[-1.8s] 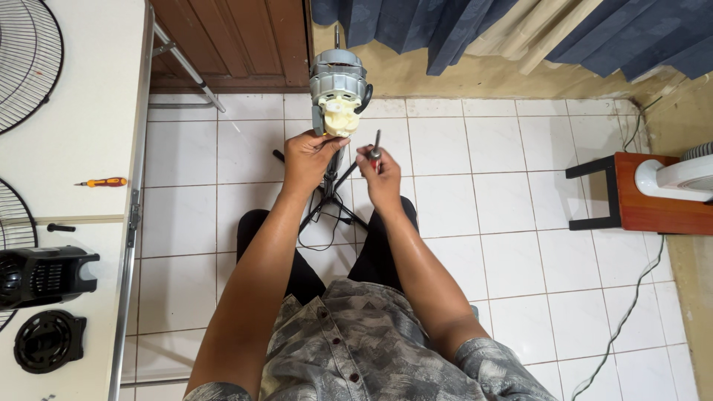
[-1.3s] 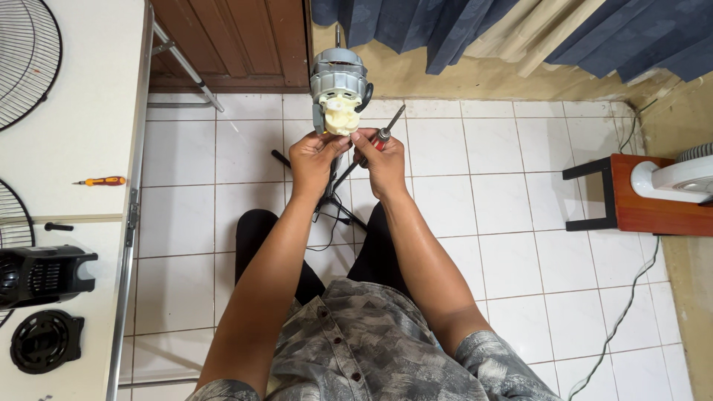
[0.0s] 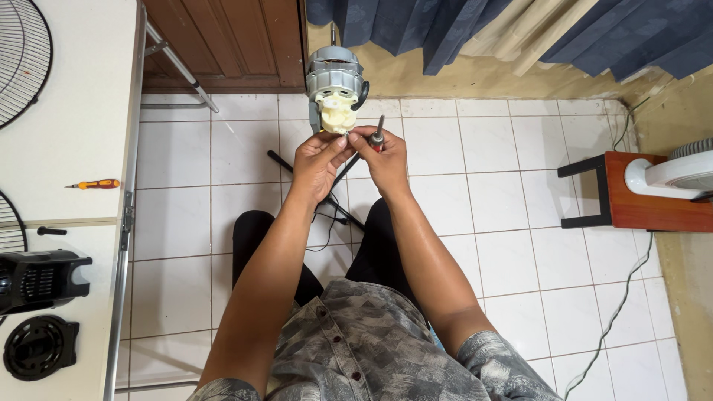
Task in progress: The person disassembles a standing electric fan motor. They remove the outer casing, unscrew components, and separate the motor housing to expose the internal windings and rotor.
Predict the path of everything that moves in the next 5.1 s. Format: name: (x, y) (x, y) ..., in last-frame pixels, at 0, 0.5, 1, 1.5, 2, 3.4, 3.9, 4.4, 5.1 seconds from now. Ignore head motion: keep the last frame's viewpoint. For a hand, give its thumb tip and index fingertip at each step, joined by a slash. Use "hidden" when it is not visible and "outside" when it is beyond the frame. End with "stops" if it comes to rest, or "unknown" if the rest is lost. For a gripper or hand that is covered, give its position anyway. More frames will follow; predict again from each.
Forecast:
red-handled screwdriver: (378, 138) (375, 150) (315, 172) (144, 197) (69, 208) (92, 178) stops
small silver screw: (346, 134) (339, 146) (214, 192) (79, 242) (1, 274) hidden outside outside hidden
left hand: (340, 141)/(342, 133) (337, 153)/(340, 143) (273, 190)/(275, 178) (118, 232)/(111, 227) (52, 264)/(49, 263) (77, 364)/(74, 364) (52, 367)/(40, 368) (61, 262)/(46, 254) (264, 120)/(261, 108)
right hand: (353, 137)/(352, 131) (344, 148)/(345, 146) (279, 181)/(278, 180) (145, 214)/(142, 198) (74, 216)/(67, 204) (88, 342)/(80, 338) (63, 335)/(48, 333) (91, 221)/(74, 209) (338, 113)/(347, 100)

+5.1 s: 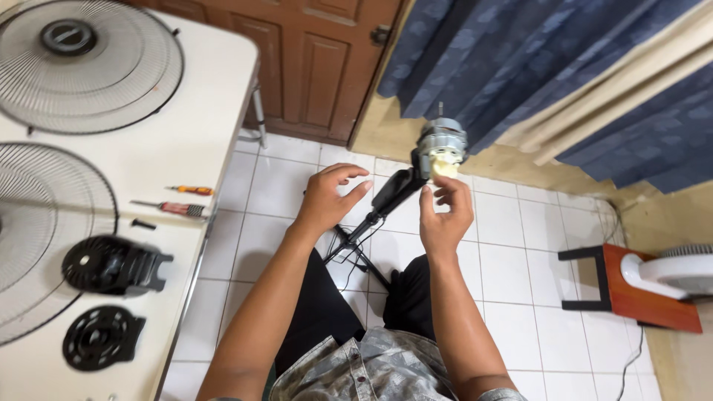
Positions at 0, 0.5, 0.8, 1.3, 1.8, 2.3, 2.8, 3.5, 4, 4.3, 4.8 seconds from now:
motor body with copper windings and shaft: (443, 134) (438, 129) (433, 135) (422, 137) (421, 135) (420, 135) (419, 134) (423, 132) (424, 133) stops
left hand: (368, 186)/(365, 176) (445, 114)/(426, 124) (454, 122)/(437, 114) (432, 131)/(429, 123) (430, 122)/(434, 131) (431, 118)/(432, 132) (442, 124)/(437, 131) (444, 128)/(440, 133) (449, 131)/(443, 131) stops
right hand: (425, 188)/(436, 179) (427, 161)/(470, 147) (449, 169)/(468, 141) (467, 163)/(456, 128) (443, 161)/(458, 137) (434, 148)/(447, 140) (436, 149)/(449, 140) (439, 152)/(458, 149) (437, 154)/(452, 142) (441, 155)/(455, 148) (446, 158)/(459, 148)

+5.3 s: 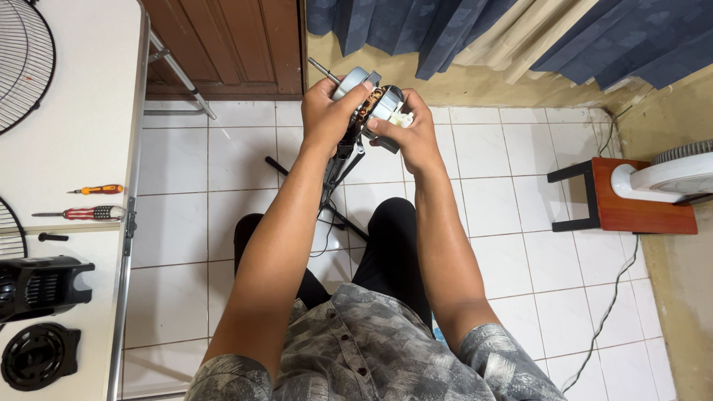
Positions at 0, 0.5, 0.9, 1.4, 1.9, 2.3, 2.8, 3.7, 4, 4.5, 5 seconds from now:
rear motor housing with cream gearbox: (389, 109) (389, 111) (389, 110) (389, 110) (391, 112) (392, 114) (390, 114) (402, 105) stops
left hand: (367, 84)/(359, 82) (365, 84)/(354, 82) (371, 97)/(355, 77) (366, 92)/(355, 78) (369, 95)/(358, 80) (371, 96)/(356, 79) (370, 95)/(356, 82) (362, 130)/(359, 60) (365, 129)/(367, 71) stops
right hand: (371, 123)/(385, 101) (370, 122)/(387, 103) (368, 120)/(387, 102) (367, 121)/(387, 103) (374, 128)/(389, 103) (375, 129)/(390, 105) (365, 131)/(402, 88) (387, 136)/(390, 82) (389, 137)/(387, 79) (385, 128)/(388, 79) (390, 129)/(389, 81)

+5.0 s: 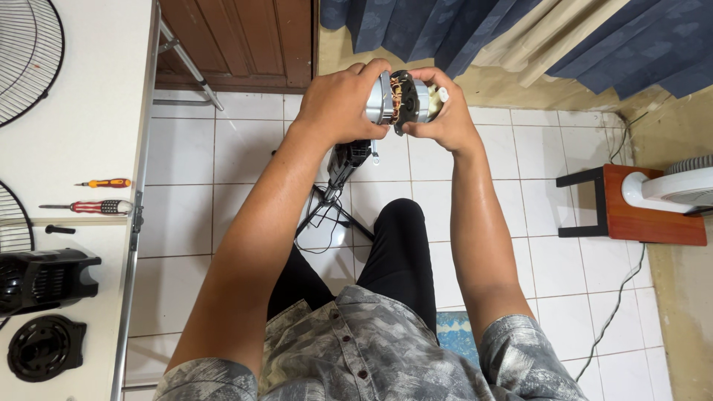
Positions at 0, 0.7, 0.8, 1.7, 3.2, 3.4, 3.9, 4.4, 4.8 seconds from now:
right hand: (406, 130)/(407, 81) (409, 130)/(411, 82) (412, 130)/(411, 81) (420, 126)/(415, 77) (409, 137)/(410, 84) (401, 139)/(405, 86) (397, 144)/(404, 88) (404, 139)/(409, 87) (412, 135)/(411, 86)

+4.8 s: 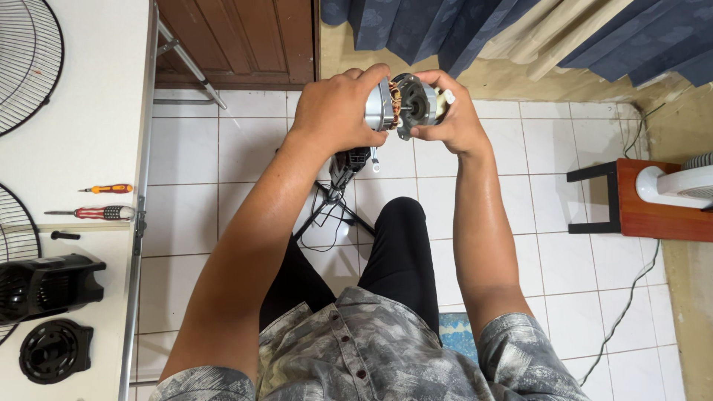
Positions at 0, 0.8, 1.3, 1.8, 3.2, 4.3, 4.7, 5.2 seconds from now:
motor body with copper windings and shaft: (381, 106) (376, 105) (372, 105) (371, 101) (357, 95) stops
rear motor housing with cream gearbox: (419, 105) (420, 108) (420, 112) (423, 118) (400, 126) (409, 125) (399, 124) (410, 116)
left hand: (379, 136)/(384, 73) (376, 136)/(379, 74) (374, 139)/(386, 74) (363, 138)/(386, 71) (337, 115)/(372, 71) (349, 115)/(375, 65) (340, 114)/(374, 66) (345, 117)/(373, 62)
right hand: (413, 133)/(412, 83) (420, 134)/(419, 85) (428, 135)/(422, 86) (435, 142)/(426, 91) (405, 154)/(412, 102) (433, 113)/(414, 108) (412, 130)/(412, 100) (435, 113)/(407, 110)

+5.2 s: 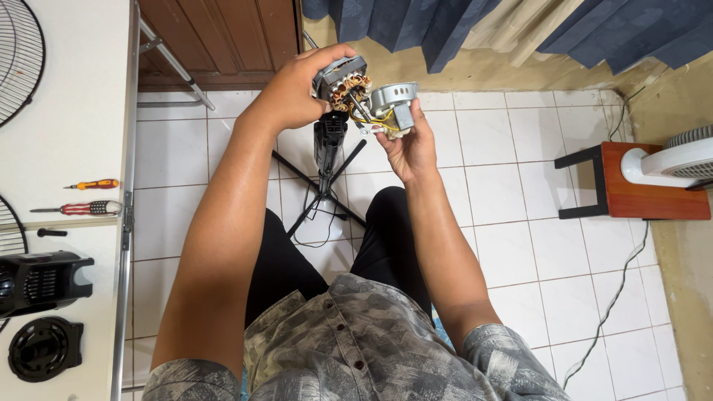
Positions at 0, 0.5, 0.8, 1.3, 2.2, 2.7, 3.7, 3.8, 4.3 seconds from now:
rear motor housing with cream gearbox: (394, 105) (394, 103) (391, 104) (394, 112) (391, 111) (396, 110) (370, 136) stops
left hand: (329, 108)/(352, 51) (328, 101)/(357, 49) (331, 102)/(354, 51) (331, 104)/(351, 52) (329, 106)/(352, 51) (331, 108)/(355, 53) (330, 101)/(356, 50) (331, 104)/(355, 49) (358, 90)/(361, 37)
right hand: (419, 101)/(391, 100) (414, 100)/(405, 100) (409, 98)/(399, 87) (418, 108)/(402, 95) (418, 107)/(408, 78) (424, 97)/(403, 80) (373, 148)/(396, 118) (372, 145)/(396, 116) (377, 142)/(397, 110)

